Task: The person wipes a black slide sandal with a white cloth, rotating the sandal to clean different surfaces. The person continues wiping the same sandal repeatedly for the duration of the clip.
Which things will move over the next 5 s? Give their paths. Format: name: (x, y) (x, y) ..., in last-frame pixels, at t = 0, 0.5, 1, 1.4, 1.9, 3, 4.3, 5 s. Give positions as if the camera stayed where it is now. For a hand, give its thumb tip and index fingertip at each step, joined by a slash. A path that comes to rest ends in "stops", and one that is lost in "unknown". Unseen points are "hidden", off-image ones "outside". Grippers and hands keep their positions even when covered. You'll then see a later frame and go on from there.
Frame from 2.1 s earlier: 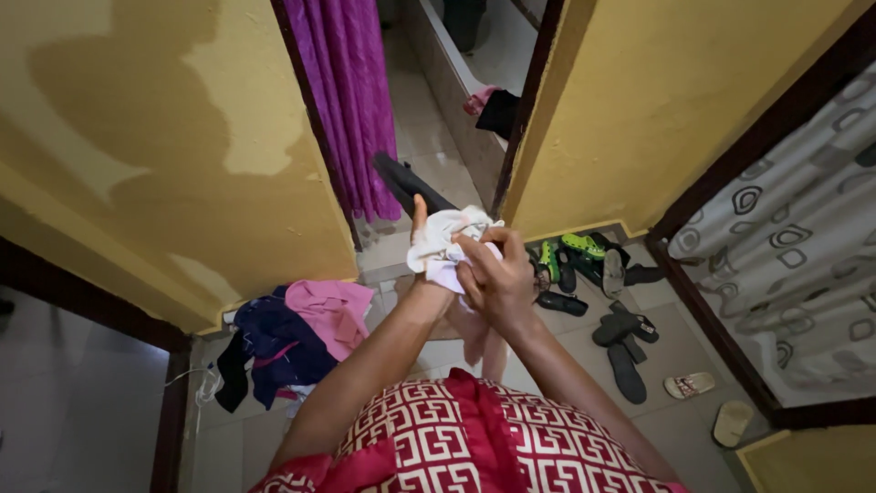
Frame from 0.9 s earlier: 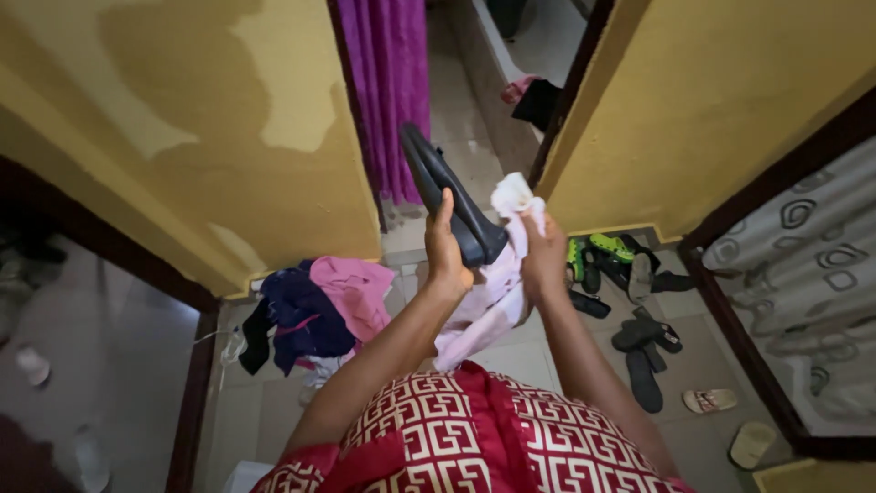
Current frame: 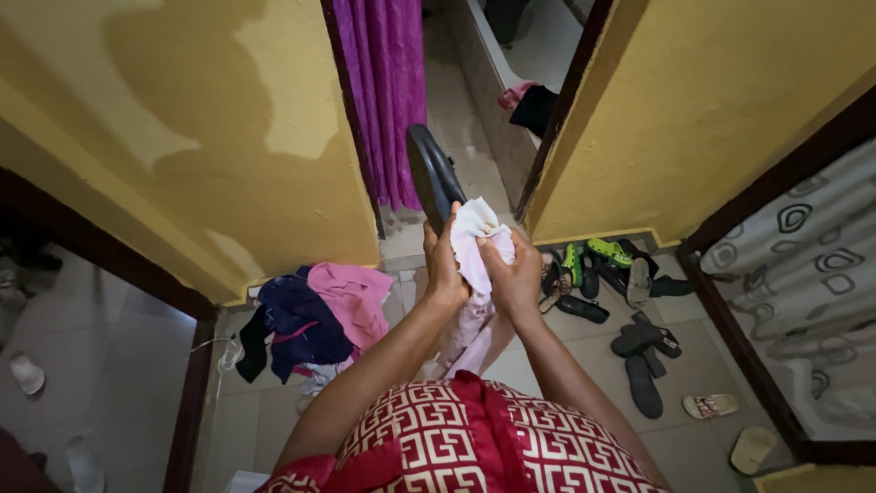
black flat shoe: (442, 190) (445, 194) (445, 184) (472, 184) (470, 182) (442, 172) (456, 207) (466, 208)
white and pale pink cloth: (476, 264) (496, 273) (473, 262) (490, 268) (485, 275) (476, 264) (469, 278) (473, 281)
left hand: (453, 209)/(452, 209) (452, 205)/(450, 203) (434, 203)/(449, 204) (465, 212)/(471, 211) (464, 206)/(466, 207) (445, 193)/(448, 187) (446, 209)/(476, 232) (454, 210)/(486, 231)
right hand: (482, 241)/(484, 241) (512, 231)/(506, 236) (481, 259)/(486, 241) (491, 231)/(504, 221) (483, 249)/(491, 245) (480, 262)/(487, 235) (481, 296)/(485, 254) (475, 295)/(488, 262)

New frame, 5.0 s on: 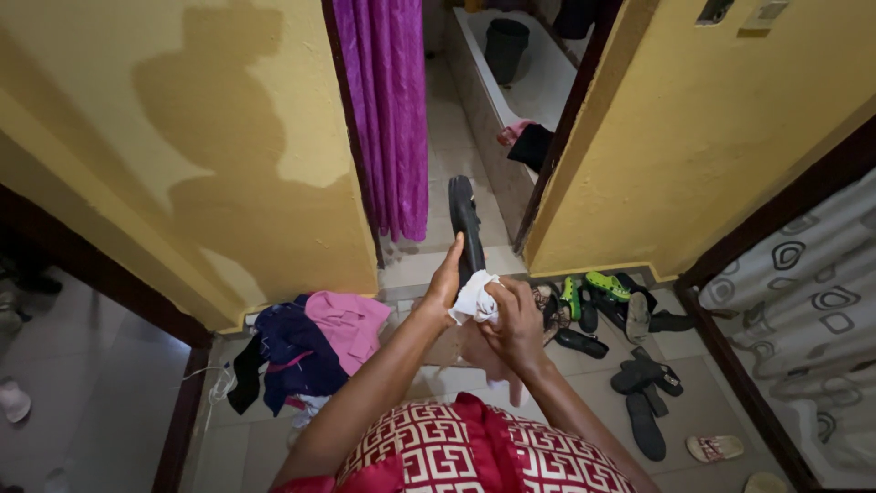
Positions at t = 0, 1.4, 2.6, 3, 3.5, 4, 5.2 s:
black flat shoe: (468, 233) (498, 257) (426, 214) (462, 235) (489, 236) (503, 238) (519, 256)
white and pale pink cloth: (475, 303) (483, 317) (505, 364) (527, 315) (501, 295) (502, 298) (532, 355)
left hand: (457, 234)/(487, 255) (497, 275)/(509, 285) (431, 231)/(431, 224) (449, 225)/(473, 241) (491, 250)/(498, 256) (494, 252)/(512, 263) (509, 264)/(515, 246)
right hand: (477, 317)/(490, 283) (504, 315)/(498, 290) (527, 339)/(509, 335) (549, 289)/(547, 278) (492, 317)/(497, 304) (493, 325)/(493, 307) (525, 248)/(538, 244)

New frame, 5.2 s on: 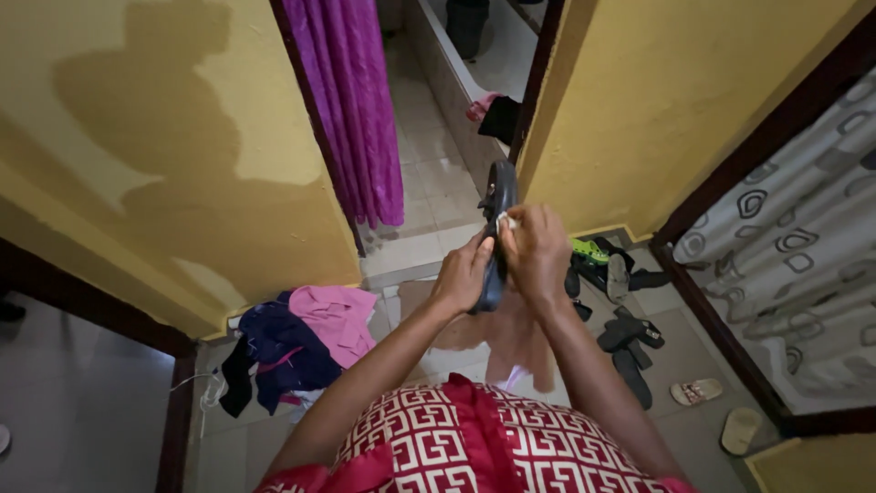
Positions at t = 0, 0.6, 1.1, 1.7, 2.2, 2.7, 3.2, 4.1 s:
black flat shoe: (498, 233) (502, 234) (512, 244) (505, 241) (504, 249) (501, 252) (461, 204) (495, 208)
white and pale pink cloth: (517, 329) (516, 318) (525, 309) (523, 331) (513, 328) (523, 324) (478, 335) (503, 333)
left hand: (488, 241)/(493, 223) (493, 246)/(491, 226) (500, 253)/(496, 232) (498, 251)/(489, 233) (500, 256)/(491, 240) (500, 254)/(496, 242) (468, 217)/(435, 216) (491, 228)/(482, 234)
right hand: (502, 224)/(514, 219) (509, 223)/(523, 224) (538, 202)/(548, 204) (522, 243)/(531, 236) (522, 246)/(531, 239) (518, 236)/(521, 227) (486, 286)/(492, 270) (496, 258)/(504, 250)

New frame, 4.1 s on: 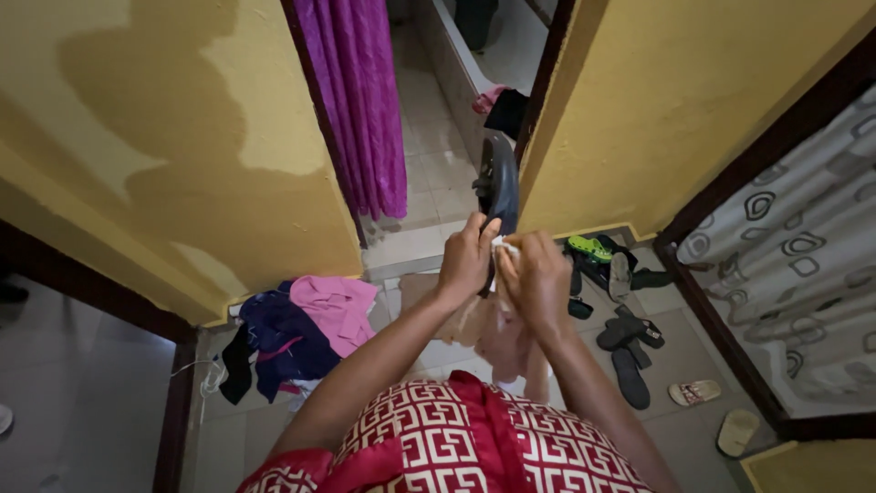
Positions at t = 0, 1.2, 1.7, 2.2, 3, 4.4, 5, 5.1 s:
black flat shoe: (498, 200) (472, 193) (483, 214) (490, 199) (484, 222) (522, 260) (536, 274) (536, 279)
white and pale pink cloth: (504, 326) (492, 315) (489, 327) (494, 320) (475, 329) (529, 303) (562, 297) (572, 296)
left hand: (494, 220)/(485, 226) (473, 195)/(467, 209) (459, 189)/(487, 196) (487, 208)/(489, 224) (483, 216)/(479, 232) (521, 274)/(508, 273) (529, 302)/(532, 284) (527, 310)/(520, 297)
right hand: (499, 250)/(507, 243) (489, 277)/(495, 273) (497, 280)/(501, 274) (485, 255)/(493, 243) (490, 294)/(497, 278) (534, 267)/(546, 261) (605, 233)/(612, 232) (605, 226)/(608, 210)

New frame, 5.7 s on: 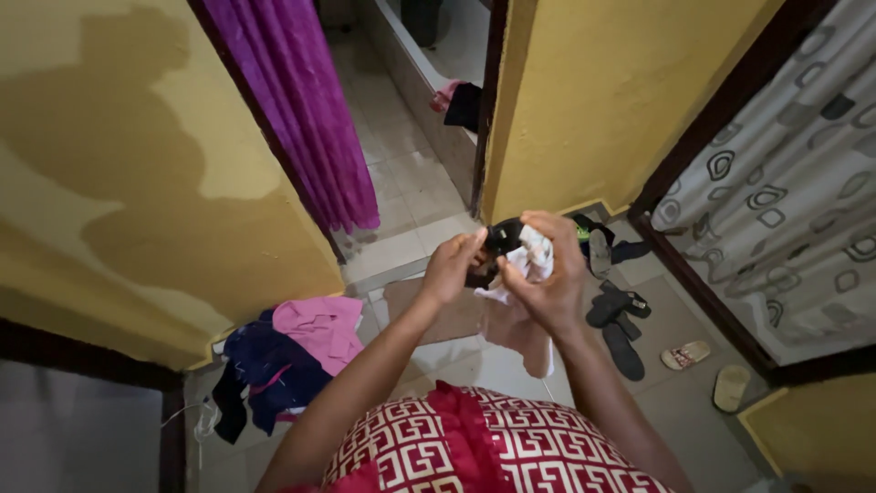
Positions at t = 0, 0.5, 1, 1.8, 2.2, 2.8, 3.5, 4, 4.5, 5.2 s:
black flat shoe: (494, 249) (484, 252) (479, 244) (477, 230) (465, 229) (464, 234) (460, 248) (440, 228) (434, 222) (427, 205)
white and pale pink cloth: (520, 290) (501, 298) (504, 301) (486, 301) (482, 305) (468, 301) (479, 309) (482, 318) (490, 308) (484, 310)
left hand: (482, 236)/(485, 254) (491, 237)/(498, 238) (460, 221)/(483, 229) (460, 219)/(480, 224) (436, 212)/(468, 214) (446, 219)/(474, 225) (460, 239)/(472, 236) (467, 235)/(465, 227) (467, 237)/(463, 225) (477, 249)/(472, 239)
right hand: (504, 258)/(528, 221) (489, 270)/(512, 229) (541, 248)/(559, 222) (496, 246)/(503, 242) (486, 249)/(495, 249) (476, 254)/(484, 240) (480, 259)/(486, 247) (492, 264)/(497, 252) (497, 256)/(499, 246) (498, 260)/(509, 259)

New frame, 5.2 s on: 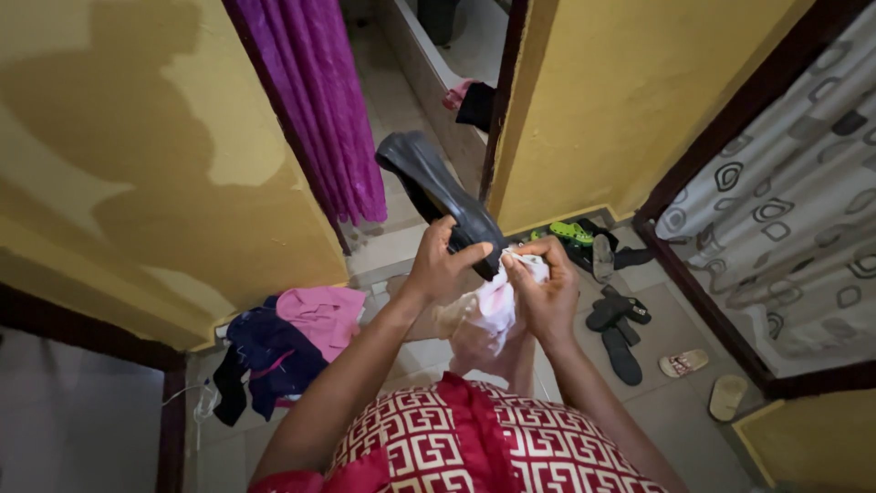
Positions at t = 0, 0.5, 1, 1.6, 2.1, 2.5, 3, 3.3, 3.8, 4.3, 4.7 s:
black flat shoe: (441, 200) (440, 194) (439, 192) (466, 210) (407, 209) (422, 238) (436, 231) (441, 241) (448, 232) (464, 230) (460, 232)
white and pale pink cloth: (493, 307) (495, 313) (491, 302) (509, 293) (498, 318) (471, 276) (502, 279) (475, 282) (480, 246) (475, 307) (474, 290)
left hand: (488, 246)/(484, 235) (482, 254)/(483, 240) (480, 259)/(483, 245) (490, 299)/(487, 285) (452, 216)/(454, 214) (466, 242)/(478, 246) (406, 214)/(445, 204) (424, 216)/(474, 215) (413, 213)/(475, 215) (401, 215)/(466, 207) (398, 214)/(464, 214)
right hand: (509, 257)/(520, 257) (503, 278)/(512, 271) (502, 260)/(509, 253) (495, 236)/(500, 218) (506, 287)/(502, 272) (473, 248)/(479, 218) (521, 255)/(529, 230) (482, 231)/(481, 207) (473, 254)/(488, 211) (474, 274)/(481, 260) (474, 261)/(492, 229)

